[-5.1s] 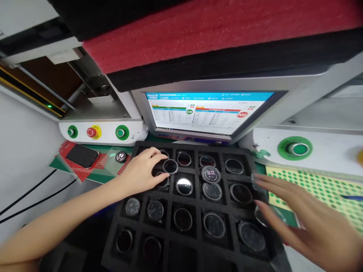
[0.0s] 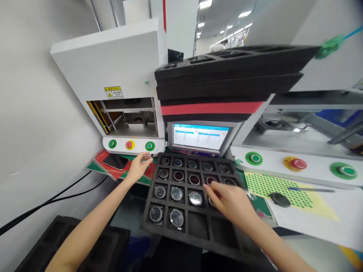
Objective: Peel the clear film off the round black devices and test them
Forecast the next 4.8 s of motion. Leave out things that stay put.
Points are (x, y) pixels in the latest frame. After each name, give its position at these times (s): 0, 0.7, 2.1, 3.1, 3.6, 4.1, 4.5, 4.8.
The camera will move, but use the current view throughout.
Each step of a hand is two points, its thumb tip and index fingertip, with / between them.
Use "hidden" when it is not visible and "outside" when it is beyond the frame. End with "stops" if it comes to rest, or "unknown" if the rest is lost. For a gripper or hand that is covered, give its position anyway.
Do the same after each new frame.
round black smartwatch body: (146, 156) (243, 257) (246, 267) (214, 217) (226, 238) (237, 242) (235, 242) (206, 218)
clear protective film: hidden (278, 220) (278, 220) (274, 218) (278, 244) (240, 251) (238, 246) (210, 218)
left hand: (154, 157)/(154, 155) (247, 269)/(253, 254) outside/(256, 265) (216, 217)/(215, 214) (228, 229)/(234, 235) (224, 235)/(243, 241) (234, 246)/(235, 238) (202, 223)/(207, 221)
right hand: (204, 184)/(214, 197) (263, 269)/(265, 269) outside (280, 225)/(281, 220) (293, 242)/(308, 231) (249, 251)/(261, 245) (254, 251)/(277, 251) (280, 268)/outside

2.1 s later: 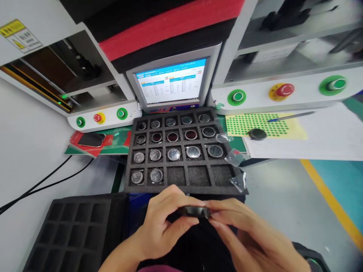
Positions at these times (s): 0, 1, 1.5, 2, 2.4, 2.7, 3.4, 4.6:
round black smartwatch body: (196, 212) (176, 172) (187, 188) (196, 190) (195, 190) (172, 175) stops
round black smartwatch body: (257, 134) (257, 134) (257, 134) (257, 134) (257, 134) (257, 134) (257, 134) (213, 204)
clear protective film: (234, 157) (235, 156) (233, 180) (193, 198) (193, 193) (173, 174) hidden hidden
left hand: (199, 222)/(206, 207) (177, 172)/(177, 169) (188, 180)/(196, 182) (180, 188)/(202, 186) (192, 193)/(197, 184) (170, 179)/(173, 177) (175, 179)/(179, 176) (226, 211)/(224, 209)
right hand: (212, 217)/(209, 219) (241, 161)/(243, 155) (247, 174)/(264, 160) (206, 193)/(218, 184) (212, 191)/(233, 185) (236, 196)/(260, 195) (272, 157)/(288, 151) (232, 220)/(253, 196)

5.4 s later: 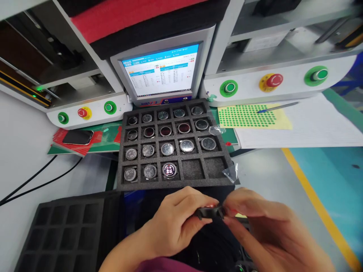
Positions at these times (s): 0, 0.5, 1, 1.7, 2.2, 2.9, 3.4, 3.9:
round black smartwatch body: (210, 212) (208, 211) (182, 178) (199, 159) (200, 164) (193, 169) (197, 177) (203, 180)
clear protective film: (230, 173) (230, 173) (230, 173) (230, 173) (230, 173) (229, 171) (226, 194) (207, 190)
left hand: (213, 221)/(224, 206) (213, 217)/(225, 204) (185, 174)/(192, 181) (193, 163)/(197, 163) (196, 170)/(200, 162) (200, 167)/(197, 171) (214, 175)/(206, 177) (194, 171)/(211, 186)
right hand: (228, 217)/(237, 215) (230, 216)/(246, 210) (226, 215)/(242, 199) (191, 219)/(206, 191) (195, 214)/(198, 223) (238, 167)/(242, 172) (229, 197)/(237, 205) (214, 193)/(217, 199)

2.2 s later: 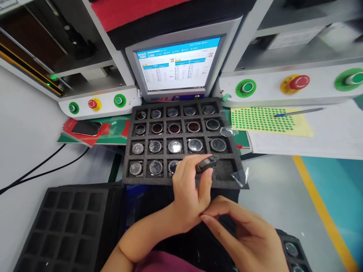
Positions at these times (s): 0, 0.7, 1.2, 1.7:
round black smartwatch body: (206, 164) (203, 167) (211, 177) (216, 181)
clear protective film: (240, 178) (237, 174) (234, 196) (215, 190)
left hand: (208, 168)/(212, 161) (210, 166)/(206, 170) (227, 176)/(216, 177) (205, 170)/(221, 187)
right hand: (203, 213)/(206, 223) (250, 170)/(253, 176) (240, 200)/(248, 208) (224, 193)/(226, 200)

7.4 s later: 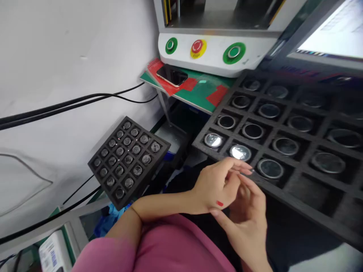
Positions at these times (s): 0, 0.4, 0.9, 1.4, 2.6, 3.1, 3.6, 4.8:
round black smartwatch body: (155, 147) (156, 146) (156, 146) (159, 143) (321, 193) (326, 192) (339, 184) (352, 182)
clear protective film: hidden hidden hidden hidden (279, 200) (302, 207) hidden (300, 197)
left hand: (236, 175)/(252, 171) (165, 144)/(169, 144) (157, 149)/(156, 145) (162, 145)/(161, 145) (289, 189)/(286, 186) (298, 204)/(301, 192) (294, 198)/(299, 186) (321, 197)/(312, 188)
right hand: (211, 204)/(239, 177) (236, 195)/(248, 180) unknown

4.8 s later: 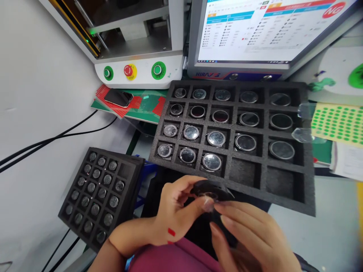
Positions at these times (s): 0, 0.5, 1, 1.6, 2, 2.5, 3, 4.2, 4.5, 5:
round black smartwatch body: (213, 192) (224, 190) (218, 186) (219, 185) (220, 183) (221, 184) (216, 183) (219, 189) (217, 186) (220, 191)
clear protective film: (208, 203) (222, 199) (206, 192) (216, 195) (219, 191) (220, 193) (221, 197) (229, 199) (224, 198) (229, 201)
left hand: (218, 200)/(216, 190) (217, 202)/(224, 184) (211, 192)/(219, 186) (217, 180)/(236, 184) (218, 178)/(242, 187) (218, 180)/(234, 176) (218, 188)/(228, 174) (224, 194)/(229, 185) (222, 190)/(225, 184) (231, 202)/(233, 193)
right hand: (213, 224)/(210, 221) (217, 207)/(221, 207) (208, 210)/(202, 204) (214, 201)/(219, 203) (214, 198)/(217, 200) (217, 198)/(219, 203) (224, 202)/(223, 203) (240, 196)/(237, 198) (228, 191)/(237, 183) (240, 200)/(249, 195)

